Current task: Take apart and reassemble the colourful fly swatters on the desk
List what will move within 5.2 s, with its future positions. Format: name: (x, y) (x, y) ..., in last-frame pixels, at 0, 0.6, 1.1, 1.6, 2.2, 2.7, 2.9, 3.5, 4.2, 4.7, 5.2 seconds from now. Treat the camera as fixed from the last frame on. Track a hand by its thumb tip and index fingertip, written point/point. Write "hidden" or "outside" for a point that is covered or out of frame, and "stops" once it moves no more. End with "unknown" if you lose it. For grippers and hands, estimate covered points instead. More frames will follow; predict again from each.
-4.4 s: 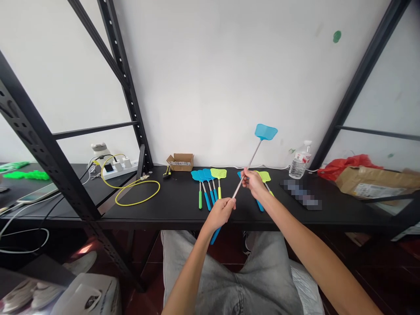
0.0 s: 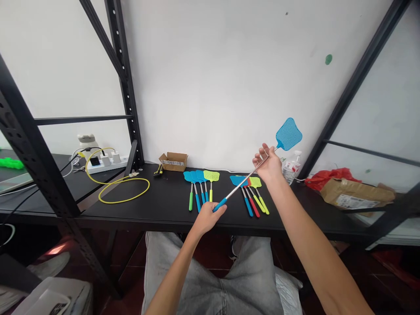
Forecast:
blue telescopic fly swatter: (257, 167) (252, 169) (242, 172) (231, 177) (233, 176) (230, 180) (230, 179) (233, 175) (242, 188) (239, 190) (238, 189)
left hand: (227, 206)/(214, 214) (226, 205)/(211, 213) (224, 204)/(210, 213) (222, 201)/(212, 214) (223, 202)/(210, 213) (223, 203)/(210, 215) (222, 203)/(210, 214) (223, 201)/(222, 210) stops
right hand: (271, 143)/(264, 145) (269, 146)/(259, 156) (250, 159)/(241, 169) (229, 177)/(221, 184) (249, 158)/(249, 158) (246, 164)/(246, 165) (245, 164)/(245, 165) (232, 184)/(230, 186) (242, 193)/(243, 197) (237, 193)/(239, 193) (210, 190)/(214, 191)

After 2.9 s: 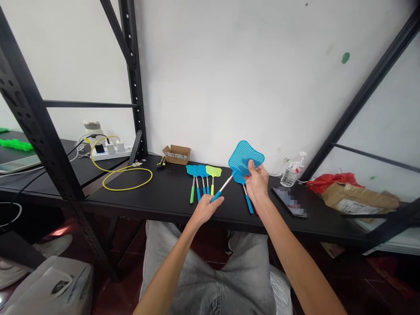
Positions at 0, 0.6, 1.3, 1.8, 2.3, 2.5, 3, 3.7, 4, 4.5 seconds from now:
blue telescopic fly swatter: (233, 175) (236, 172) (243, 185) (241, 187) stops
yellow-green telescopic fly swatter: (213, 180) (213, 180) (213, 180) (213, 180) (213, 180) (215, 179) (222, 174) (225, 187) (224, 190) (230, 185)
left hand: (224, 197)/(211, 207) (225, 196)/(223, 205) (225, 197)/(224, 207) (225, 197)/(224, 207) (225, 197)/(224, 207) (224, 197)/(224, 206) (223, 192)/(220, 197) (225, 195)/(218, 207) (224, 193)/(218, 206) (227, 195)/(219, 210)
right hand: (250, 161)/(249, 162) (234, 180)/(232, 181) (244, 190)/(244, 194) (238, 189)/(240, 189) (211, 184)/(216, 186) (215, 183)/(218, 187) (221, 188)/(219, 191) (224, 178)/(219, 185) (222, 179)/(219, 186) (233, 163)/(231, 171)

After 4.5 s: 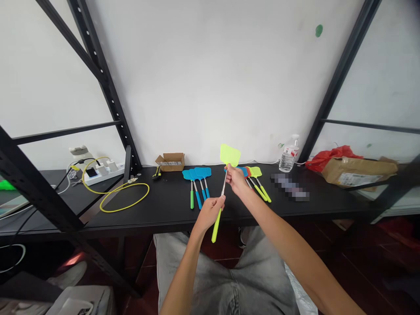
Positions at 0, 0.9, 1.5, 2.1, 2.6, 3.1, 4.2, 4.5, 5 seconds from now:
yellow-green telescopic fly swatter: (224, 186) (223, 187) (229, 182) (230, 182) (230, 181) (222, 178) (227, 174) (232, 173) (241, 169)
left hand: (224, 196)/(220, 212) (226, 200)/(220, 216) (228, 202)/(221, 219) (228, 202)/(221, 218) (227, 201)/(221, 218) (224, 197)/(220, 213) (228, 202)/(219, 215) (229, 203)/(219, 215) (231, 205)/(218, 215)
right hand: (224, 162)/(225, 170) (249, 149)/(247, 151) (242, 148)/(241, 151) (245, 146)/(242, 148) (242, 149)/(240, 150) (226, 169)/(226, 171) (228, 176)/(224, 181) (235, 161)/(235, 167) (251, 148)/(250, 151)

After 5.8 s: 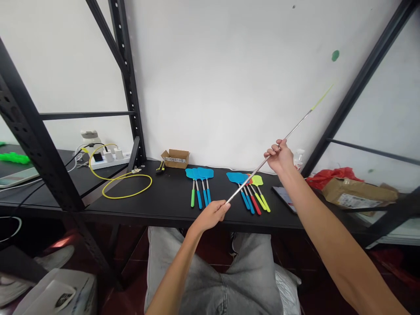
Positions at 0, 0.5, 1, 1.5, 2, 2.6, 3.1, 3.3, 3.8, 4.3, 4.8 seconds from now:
yellow-green telescopic fly swatter: (264, 163) (257, 165) (259, 168) (244, 172) (237, 177) (247, 177) (231, 186) (225, 191) (227, 184) (235, 188) (235, 188)
left hand: (230, 204)/(222, 215) (229, 203)/(221, 214) (230, 203)/(221, 215) (226, 199)/(220, 212) (225, 198)/(220, 211) (226, 199)/(221, 218) (222, 197)/(219, 214) (221, 197)/(218, 213) (221, 194)/(226, 206) (225, 197)/(229, 203) (225, 198)/(229, 205)
right hand: (286, 133)/(279, 143) (274, 139)/(268, 149) (275, 145)/(267, 155) (242, 172)/(235, 180) (232, 184)/(225, 186) (275, 146)/(272, 146) (242, 167)/(242, 168) (235, 177)/(235, 177) (227, 184)/(223, 184) (233, 184)/(234, 181) (233, 188)/(234, 184)

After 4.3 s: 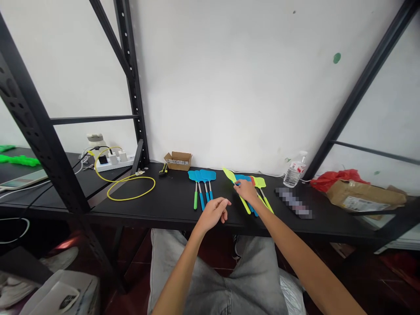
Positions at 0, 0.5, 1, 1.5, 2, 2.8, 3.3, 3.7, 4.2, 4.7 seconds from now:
blue telescopic fly swatter: (210, 186) (210, 186) (210, 186) (210, 186) (229, 175) (230, 182) (218, 180) (228, 191) (223, 197) (230, 194)
left hand: (228, 199)/(232, 206) (228, 200)/(232, 207) (228, 200)/(231, 208) (227, 200)/(227, 211) (222, 195)/(221, 204) (223, 195)/(223, 203) (224, 196)/(225, 203) (226, 201)/(226, 213) (227, 199)/(223, 211) (229, 201)/(225, 218)
right hand: (236, 186)/(236, 183) (236, 190)/(237, 186) (229, 192)/(229, 188) (211, 194)/(215, 196) (225, 186)/(224, 189) (229, 194)/(228, 198) (224, 191)/(219, 195) (229, 180)/(223, 184) (225, 182)/(222, 187) (237, 169)/(235, 175)

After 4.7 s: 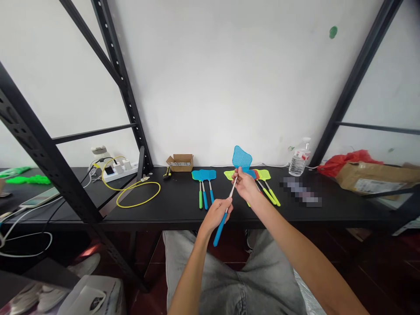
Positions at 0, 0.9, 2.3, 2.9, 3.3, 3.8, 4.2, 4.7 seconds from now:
blue telescopic fly swatter: (232, 190) (226, 196) (236, 175) (249, 171) (248, 165) (245, 158) (249, 156) (264, 152)
right hand: (237, 164)/(237, 170) (228, 181)/(225, 189) (231, 182)/(226, 189) (250, 160)/(249, 166) (247, 162)/(243, 166) (232, 175)/(231, 186) (237, 168)/(236, 177) (267, 139)/(266, 144)

